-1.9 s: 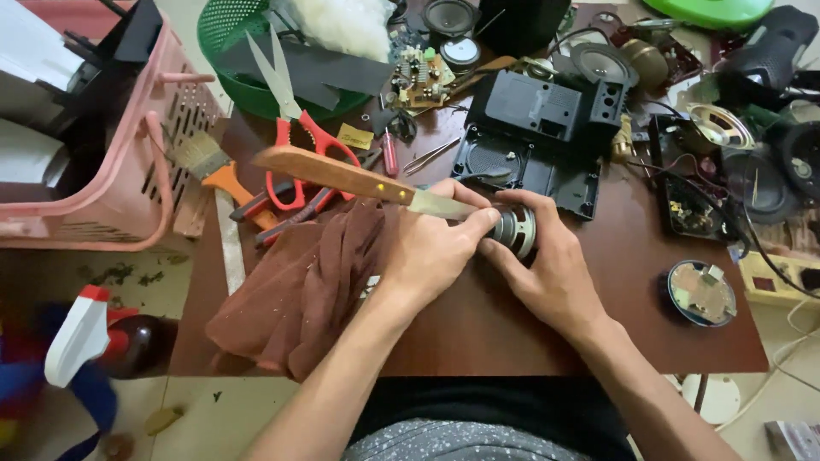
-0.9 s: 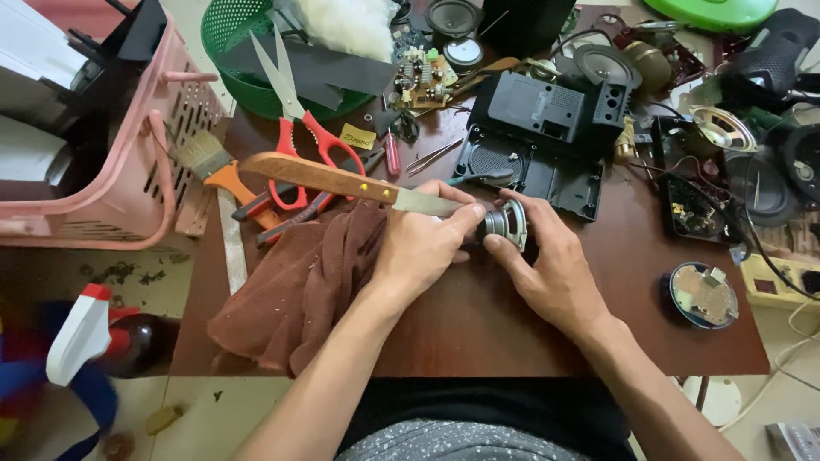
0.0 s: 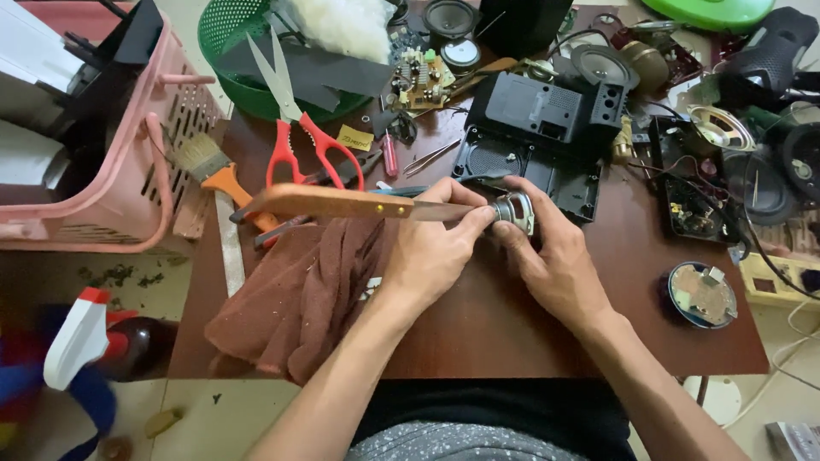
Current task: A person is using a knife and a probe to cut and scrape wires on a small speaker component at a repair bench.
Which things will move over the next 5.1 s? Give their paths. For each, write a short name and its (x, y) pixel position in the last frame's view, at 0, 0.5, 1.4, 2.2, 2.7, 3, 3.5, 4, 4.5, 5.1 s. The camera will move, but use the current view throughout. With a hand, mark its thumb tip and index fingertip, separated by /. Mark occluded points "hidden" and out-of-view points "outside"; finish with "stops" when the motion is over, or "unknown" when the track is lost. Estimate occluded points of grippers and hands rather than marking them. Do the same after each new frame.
wooden-handled knife: (378, 206) (387, 198) (380, 180) (388, 176) (369, 155) (367, 161) (360, 178) (362, 197) (339, 216) (381, 233)
small round metal speaker: (514, 213) (516, 205) (512, 215) (515, 211) (506, 207) (503, 207) (500, 205) (496, 201) (495, 213) (505, 218)
left hand: (491, 214)/(485, 212) (499, 217)/(496, 215) (483, 205)/(481, 199) (488, 204)/(487, 204) (479, 199)/(477, 195) (478, 203)/(475, 202) (477, 212)/(473, 210) (474, 206)/(469, 206) (451, 198)/(443, 198) (472, 228)/(466, 226)
right hand: (497, 230)/(505, 182) (505, 213)/(503, 175) (484, 237)/(494, 193) (482, 241)/(516, 162) (484, 228)/(498, 208) (486, 226)/(498, 202) (483, 222)/(498, 197) (482, 217)/(495, 210) (479, 237)/(511, 187) (491, 239)/(523, 191)

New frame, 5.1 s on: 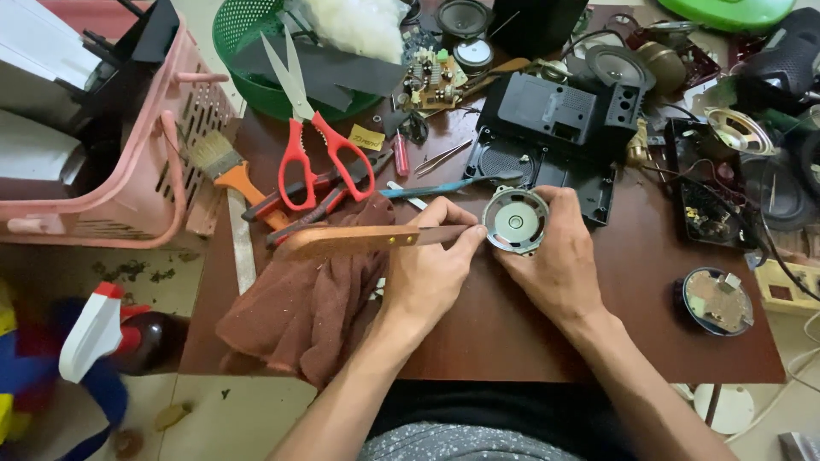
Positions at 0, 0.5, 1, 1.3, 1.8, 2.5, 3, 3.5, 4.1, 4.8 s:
wooden-handled knife: (391, 237) (400, 244) (412, 256) (430, 258) (493, 311) (382, 212) (366, 206) stops
small round metal speaker: (515, 222) (513, 224) (509, 227) (509, 227) (507, 229) (503, 231) (513, 232) (515, 230) (522, 228) (528, 234)
left hand: (482, 232)/(475, 230) (478, 231)/(473, 227) (474, 231)/(474, 231) (477, 228)/(475, 233) (484, 257)/(485, 250) (487, 243)/(474, 240) (456, 180)/(462, 198) (447, 182)/(432, 190) (408, 142)/(408, 139) (391, 144)/(395, 148)
right hand: (501, 243)/(533, 194) (497, 248)/(527, 192) (495, 249)/(515, 193) (491, 248)/(516, 195) (495, 250)/(509, 206) (496, 261)/(509, 192) (501, 264)/(523, 189) (498, 257)/(526, 186) (497, 257)/(527, 190) (497, 269)/(531, 184)

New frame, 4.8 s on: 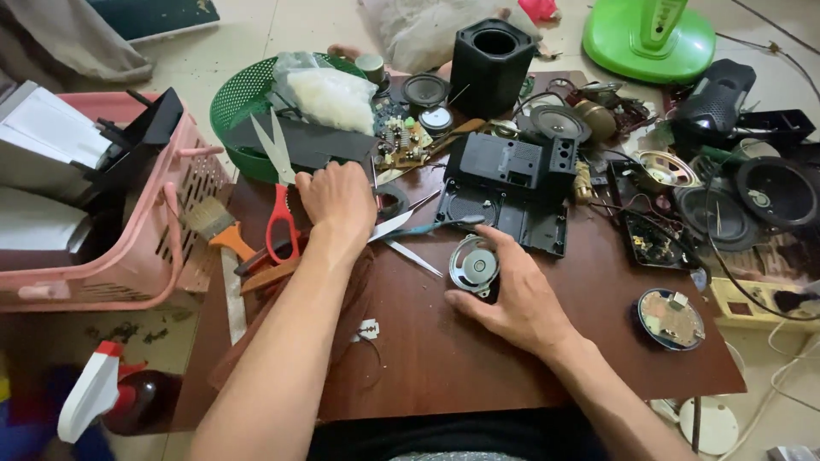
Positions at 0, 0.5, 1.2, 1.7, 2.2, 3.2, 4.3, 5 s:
small piece of sandpaper: hidden hidden (447, 257) (450, 262) (449, 252) (469, 268) (455, 234) (438, 250)
left hand: (353, 192)/(358, 196) (417, 215)/(422, 222) (446, 266)/(440, 256) (450, 272)/(445, 275) (447, 266)/(441, 260) (465, 270)/(467, 256) (454, 228)/(454, 238) (455, 252)/(443, 257)
right hand: (451, 299)/(475, 221) (447, 294)/(472, 238) (458, 303)/(461, 232) (460, 300)/(467, 224) (461, 311)/(466, 226) (459, 289)/(477, 217) (446, 295)/(473, 247) (441, 290)/(479, 275)

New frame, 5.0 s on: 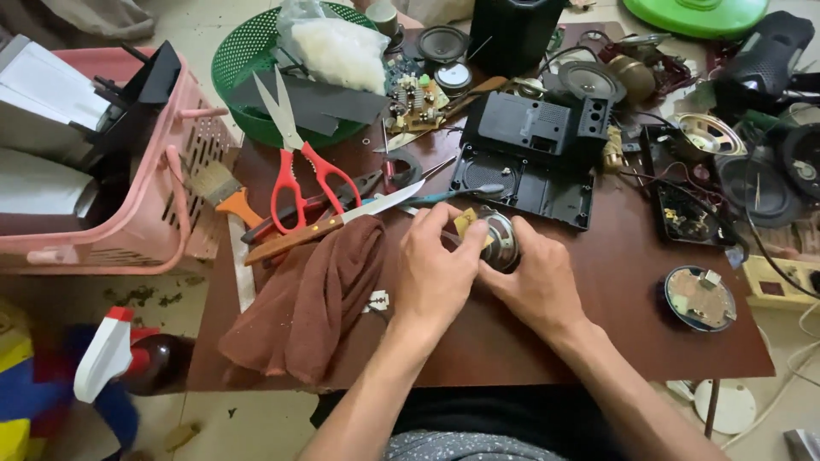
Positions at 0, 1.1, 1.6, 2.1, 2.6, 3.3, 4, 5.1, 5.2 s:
small round metal speaker: (496, 241) (485, 247) (487, 249) (479, 244) (478, 241) (477, 239) (489, 233) (555, 213) (557, 211)
small piece of sandpaper: (465, 223) (453, 222) (458, 223) (450, 232) (458, 236) (457, 237) (440, 219) hidden hidden
silver tweezers: (413, 213) (413, 213) (413, 213) (413, 213) (413, 213) (413, 213) (413, 213) (472, 207) (472, 206)
left hand: (483, 225)/(470, 231) (466, 225)/(455, 236) (466, 227)/(459, 236) (444, 236)/(462, 226) (445, 239)/(464, 231) (443, 239)/(459, 230) (439, 231)/(429, 221) (417, 224)/(420, 216) (416, 226)/(419, 212)
right hand: (466, 265)/(507, 250) (455, 271)/(496, 254) (463, 272)/(495, 255) (465, 269)/(495, 247) (468, 267)/(490, 242) (467, 265)/(487, 239) (464, 252)/(507, 241) (523, 213)/(560, 231) (527, 211)/(560, 228)

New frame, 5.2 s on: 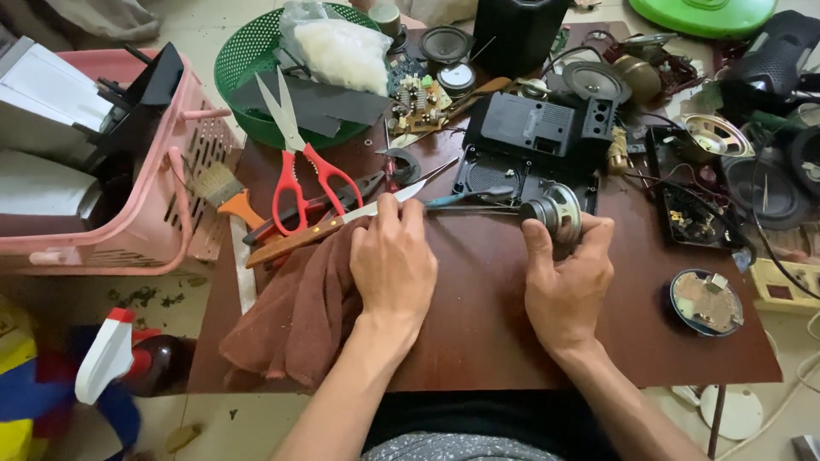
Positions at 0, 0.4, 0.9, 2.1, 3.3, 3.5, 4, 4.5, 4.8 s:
small round metal speaker: (553, 214) (541, 217) (486, 225) (440, 245) stops
silver tweezers: (468, 209) (470, 196) (318, 172) (333, 75) (339, 87) (339, 89) (293, 156) (347, 215) (369, 230)
plastic bag of cotton wool: (338, 53) (338, 53) (338, 53) (313, 42) (333, 52) (322, 57) (316, 44) stops
small cotton wad: hidden hidden hidden hidden (386, 111) (384, 130) (376, 176) (379, 190) (393, 203)
left hand: (413, 229)/(415, 214) (446, 213)/(449, 206) (350, 177)/(363, 183) (348, 82)/(361, 100) (362, 89)/(367, 103) (358, 77)/(373, 115) (317, 161)/(347, 186) (351, 231)/(389, 258) (377, 242)/(396, 261)
right hand: (524, 214)/(558, 230) (520, 221)/(550, 235) (470, 244)/(501, 239) (370, 87)/(394, 75) (398, 114)/(399, 135) (388, 137)/(389, 158) (389, 172)/(385, 170) (395, 191)/(381, 173) (403, 200)/(412, 200)

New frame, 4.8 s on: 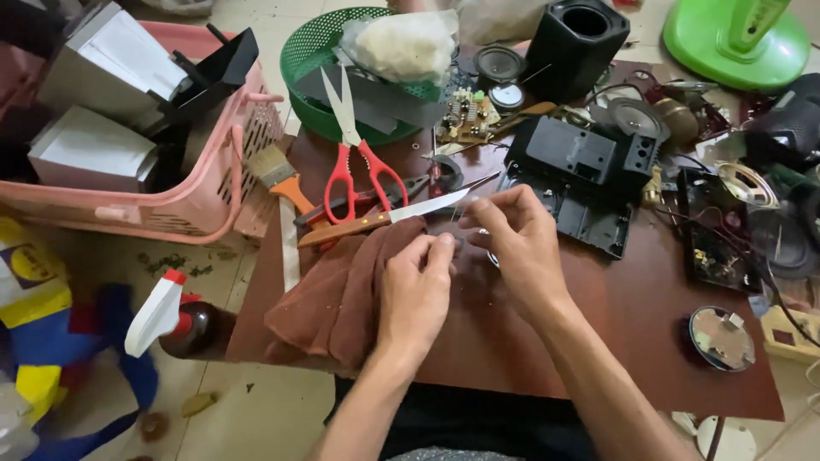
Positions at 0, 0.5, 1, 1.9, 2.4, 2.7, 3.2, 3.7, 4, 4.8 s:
silver tweezers: (452, 227) (480, 254) (499, 261) (496, 264) (494, 267) (494, 262) (437, 223) (265, 235) (262, 241) (263, 243)
small cotton wad: (466, 205) (494, 223) (522, 242) (518, 239) (516, 239) (512, 236) (369, 221) (210, 204) (214, 223) (222, 231)
spray bottle with white and red trigger head: (178, 321) (178, 321) (178, 321) (178, 321) (178, 321) (178, 321) (178, 321) (178, 321) (178, 321) (205, 297)
left hand: (449, 239)/(460, 260) (473, 263)/(477, 284) (487, 268)/(498, 288) (485, 266)/(492, 287) (488, 256)/(498, 285) (493, 256)/(500, 284) (435, 236)/(450, 243) (244, 225)/(264, 225) (283, 301)/(284, 334) (242, 285)/(227, 265)
right hand: (478, 203)/(483, 204) (549, 214)/(539, 228) (532, 245)/(522, 229) (526, 244)/(529, 222) (527, 241)/(520, 228) (523, 237)/(517, 226) (467, 213)/(471, 193) (290, 255)/(293, 257) stops

